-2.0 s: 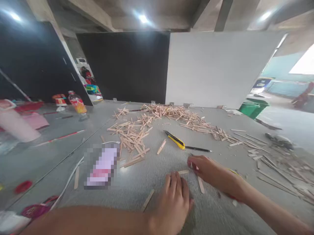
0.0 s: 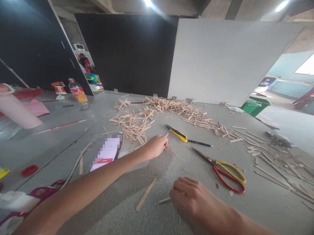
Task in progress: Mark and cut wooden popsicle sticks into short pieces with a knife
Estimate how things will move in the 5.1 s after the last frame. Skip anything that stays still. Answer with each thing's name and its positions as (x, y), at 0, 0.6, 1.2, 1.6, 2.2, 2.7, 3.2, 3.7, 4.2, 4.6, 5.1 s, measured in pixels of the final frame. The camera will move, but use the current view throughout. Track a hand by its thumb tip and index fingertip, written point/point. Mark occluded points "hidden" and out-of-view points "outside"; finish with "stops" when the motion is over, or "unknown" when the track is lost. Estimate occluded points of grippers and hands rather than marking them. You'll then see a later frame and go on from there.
black pen: (200, 144) (200, 144) (200, 144) (200, 144) (200, 144) (206, 135) (208, 136) (210, 126) (180, 151) hidden (244, 132)
short wooden popsicle stick: (172, 151) (148, 153) (148, 153) (153, 155) (161, 159) (168, 162) (170, 168) (170, 167) (177, 162) (185, 143) (185, 143)
short wooden popsicle stick: (165, 200) hidden hidden hidden (184, 137) (201, 136) stops
wooden popsicle stick: (140, 154) (140, 154) (140, 154) (140, 154) (140, 154) (140, 154) (140, 154) (140, 154) (143, 148) (149, 146) (156, 144)
left hand: (168, 150)/(167, 145) (154, 148)/(153, 144) (151, 144)/(150, 140) unknown
right hand: (176, 195)/(180, 204) (192, 142)/(191, 148) (183, 142)/(183, 147) (193, 140)/(191, 142) (186, 138)/(188, 139) (203, 135)/(205, 135) (206, 136)/(209, 135) (203, 133)/(204, 132) (174, 155)/(178, 155) (198, 124)/(193, 137) (199, 143)/(200, 151)

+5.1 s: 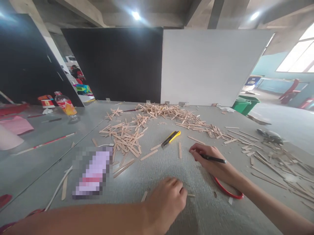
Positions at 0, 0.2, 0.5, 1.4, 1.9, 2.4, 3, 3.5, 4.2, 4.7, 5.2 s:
black pen: (212, 159) (210, 156) (210, 158) (204, 161) (195, 157) (178, 155) (180, 155) stops
short wooden popsicle stick: (156, 148) (156, 148) (156, 137) stops
wooden popsicle stick: (149, 155) (149, 155) (152, 144) (170, 168) (177, 171) (172, 171) (171, 171) stops
left hand: (175, 201)/(180, 203) (169, 173)/(169, 173) (159, 148)/(158, 142) (165, 178)/(166, 176) (173, 186)/(173, 175) (176, 187)/(172, 175) (178, 189)/(173, 175) (178, 190)/(175, 178) (176, 194)/(176, 179) (174, 191)/(174, 179) (177, 193)/(176, 179)
right hand: (192, 151)/(194, 159) (193, 152)/(196, 160) (193, 153)/(196, 161) (191, 153)/(196, 161) (180, 164)/(188, 168) (170, 166)/(181, 171) stops

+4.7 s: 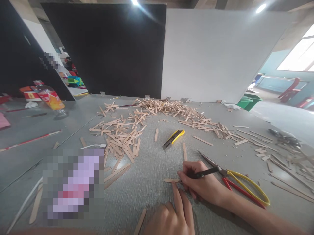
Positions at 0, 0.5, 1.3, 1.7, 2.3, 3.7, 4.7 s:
left hand: (179, 208)/(179, 191) (183, 211)/(181, 191) (180, 213)/(182, 192) (180, 213)/(181, 193) (179, 213)/(183, 192) (175, 213)/(183, 191) (175, 214)/(184, 192)

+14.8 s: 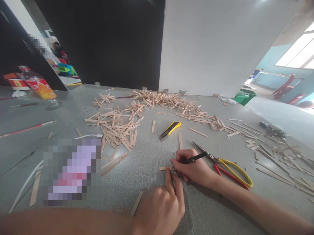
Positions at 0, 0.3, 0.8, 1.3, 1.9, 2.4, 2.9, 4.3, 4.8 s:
black pen: (193, 158) (193, 158) (193, 158) (194, 157) (194, 157) (194, 156) (195, 156) (203, 153) (205, 155)
wooden popsicle stick: (169, 168) (169, 168) (169, 168) (169, 168) (169, 168) (169, 168) (169, 168) (180, 177) (179, 172)
left hand: (170, 194)/(175, 175) (169, 195)/(175, 175) (168, 195)/(175, 176) (168, 195)/(175, 176) (167, 196)/(175, 176) (167, 196)/(175, 176) (168, 194)/(174, 175) (176, 179)/(173, 169) (187, 184)/(174, 165)
right hand: (169, 161)/(180, 168) (170, 162)/(181, 168) (171, 163)/(181, 169) (171, 162)/(182, 169) (173, 162)/(182, 169) (174, 162)/(183, 168) (174, 162)/(183, 168) (176, 154)/(186, 164) (176, 158)/(187, 167)

